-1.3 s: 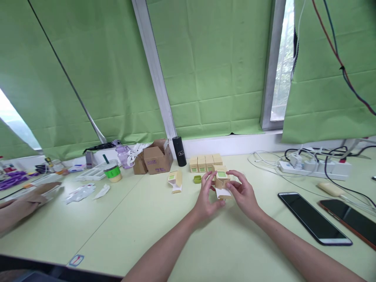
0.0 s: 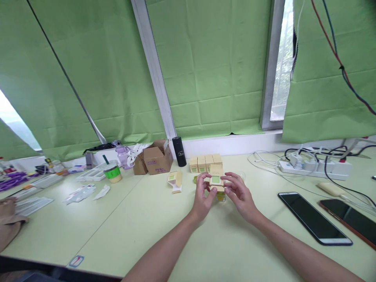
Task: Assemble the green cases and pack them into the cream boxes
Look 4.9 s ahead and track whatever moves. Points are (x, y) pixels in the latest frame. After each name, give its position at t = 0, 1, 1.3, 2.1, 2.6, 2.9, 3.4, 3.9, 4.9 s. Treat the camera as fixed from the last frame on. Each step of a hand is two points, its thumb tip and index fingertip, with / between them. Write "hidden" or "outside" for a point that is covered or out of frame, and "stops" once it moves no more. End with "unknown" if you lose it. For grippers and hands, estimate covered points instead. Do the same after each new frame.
cream cardboard box: (216, 181) (217, 180) (217, 180) (217, 180) (217, 180) (216, 180) (216, 179) (214, 172) (212, 191)
green case with clear cover: (221, 197) (221, 197) (221, 197) (221, 197) (221, 197) (221, 197) (221, 197) (221, 197) (227, 189)
left hand: (216, 187)/(211, 177) (219, 189)/(212, 178) (218, 187)/(213, 179) (219, 186)/(213, 180) (218, 186)/(213, 180) (218, 188)/(216, 178) (218, 188)/(214, 175) (213, 184)/(209, 173) (208, 196)/(207, 181)
right hand: (226, 188)/(221, 179) (224, 188)/(222, 179) (224, 188)/(222, 180) (224, 187)/(222, 181) (224, 187)/(222, 181) (224, 188)/(222, 182) (223, 187)/(221, 179) (221, 195)/(216, 181) (231, 193)/(226, 186)

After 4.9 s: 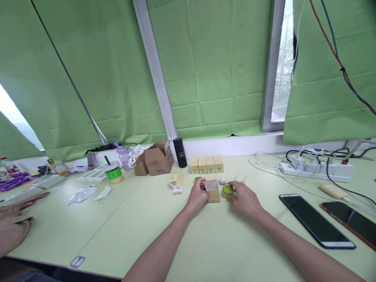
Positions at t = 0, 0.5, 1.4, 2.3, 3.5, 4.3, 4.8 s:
cream cardboard box: (213, 193) (214, 193) (218, 196) (220, 199) stops
green case with clear cover: (227, 190) (228, 191) (233, 174) (223, 182) (219, 193) stops
left hand: (209, 197)/(208, 182) (207, 181)/(208, 181) (207, 191)/(210, 180) (209, 194)/(213, 182) (209, 194)/(213, 182) (209, 192)/(213, 182) (211, 188)/(213, 182)
right hand: (232, 195)/(227, 187) (231, 195)/(228, 189) (235, 178)/(236, 169) (227, 187)/(224, 178) (222, 188)/(220, 192) (227, 185)/(221, 188) (230, 185)/(228, 182)

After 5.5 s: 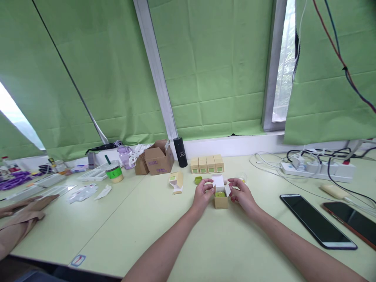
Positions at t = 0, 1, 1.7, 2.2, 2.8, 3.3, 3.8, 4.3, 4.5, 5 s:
right hand: (229, 188)/(229, 181) (224, 188)/(226, 182) (222, 191)/(224, 182) (222, 190)/(224, 182) (225, 188)/(223, 184) (225, 194)/(223, 194) (227, 197)/(224, 197) (228, 197)/(225, 198) (228, 198)/(225, 199) (232, 189)/(230, 184)

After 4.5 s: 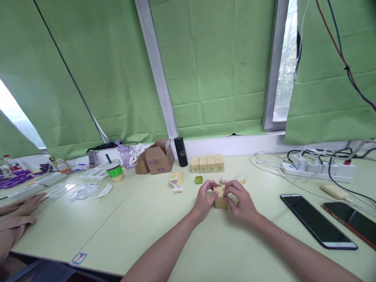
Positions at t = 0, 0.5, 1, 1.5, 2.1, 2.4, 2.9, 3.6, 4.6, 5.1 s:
cream cardboard box: (221, 198) (220, 196) (221, 194) (222, 191) (221, 191) (220, 190) (228, 162) (229, 164) hidden (226, 160)
left hand: (218, 193)/(217, 187) (214, 187)/(214, 182) (212, 186)/(213, 182) (209, 188)/(210, 186) (206, 189)/(208, 186) (206, 189)/(207, 185) (206, 189)/(209, 186) (207, 189)/(210, 186) (209, 190)/(212, 188) (209, 192)/(212, 190)
right hand: (228, 197)/(225, 198) (233, 188)/(230, 183) (229, 195)/(226, 182) (234, 193)/(232, 193) (234, 199)/(229, 189) (224, 194)/(224, 178) (231, 163)/(230, 153) (234, 167)/(233, 165) unknown

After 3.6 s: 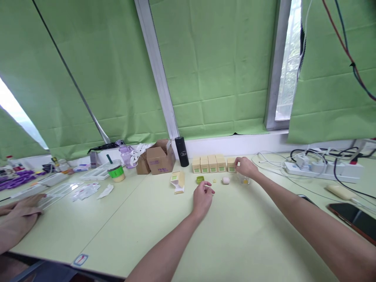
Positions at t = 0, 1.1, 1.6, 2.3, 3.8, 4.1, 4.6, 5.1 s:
green case shell: (200, 180) (200, 180) (200, 180) (200, 180) (222, 187) stops
left hand: (209, 189)/(212, 186) (211, 191)/(214, 189) (211, 193)/(214, 191) (200, 184)/(198, 173) (219, 194)/(219, 182) (218, 195)/(218, 182) (217, 191)/(219, 182) (218, 189)/(217, 182)

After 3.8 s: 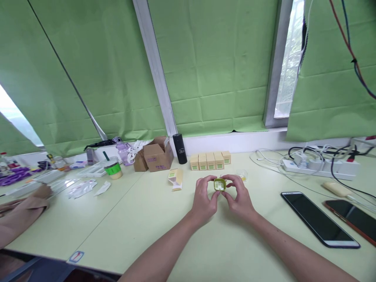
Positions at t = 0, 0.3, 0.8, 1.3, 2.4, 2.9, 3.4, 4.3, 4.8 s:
green case shell: (220, 185) (220, 184) (219, 183) (219, 182) (220, 183) (222, 183) (221, 187) (207, 177) (210, 178)
left hand: (216, 192)/(216, 180) (215, 192)/(216, 179) (214, 189)/(216, 179) (215, 186)/(214, 179) (213, 185)/(216, 183) (216, 188)/(216, 185) (220, 193)/(223, 181) (208, 181)/(204, 171) (212, 184)/(208, 173)
right hand: (225, 191)/(222, 179) (225, 190)/(223, 179) (224, 188)/(224, 177) (225, 190)/(224, 178) (224, 188)/(222, 177) (225, 186)/(222, 179) (223, 186)/(220, 181) (220, 186)/(214, 184) (222, 193)/(214, 194)

